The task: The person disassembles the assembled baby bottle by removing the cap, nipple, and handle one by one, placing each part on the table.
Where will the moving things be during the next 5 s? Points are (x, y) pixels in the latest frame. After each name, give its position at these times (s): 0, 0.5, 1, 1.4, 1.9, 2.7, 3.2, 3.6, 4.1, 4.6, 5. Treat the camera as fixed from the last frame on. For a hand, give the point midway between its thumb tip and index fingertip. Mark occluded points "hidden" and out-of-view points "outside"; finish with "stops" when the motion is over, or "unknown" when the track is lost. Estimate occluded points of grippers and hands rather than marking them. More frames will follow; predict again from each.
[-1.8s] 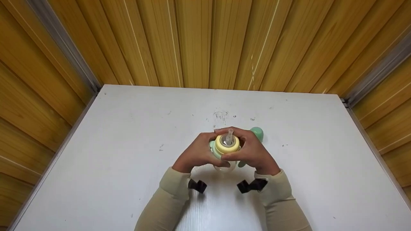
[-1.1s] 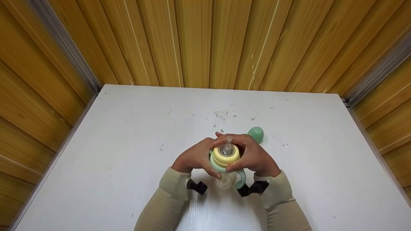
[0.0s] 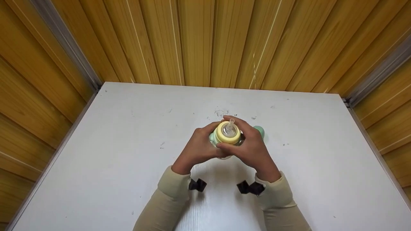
baby bottle with yellow nipple collar and green handles: (227, 139) (228, 138) (228, 139) (227, 142) (227, 150) (230, 167) (229, 154) (225, 134) (225, 135) (223, 138) (223, 139)
left hand: (234, 139) (234, 139) (235, 140) (236, 144) (234, 154) (234, 172) (237, 159) (234, 135) (233, 136) (233, 140) (233, 140)
right hand: (224, 134) (223, 133) (223, 135) (223, 139) (223, 145) (231, 165) (230, 150) (230, 130) (227, 131) stops

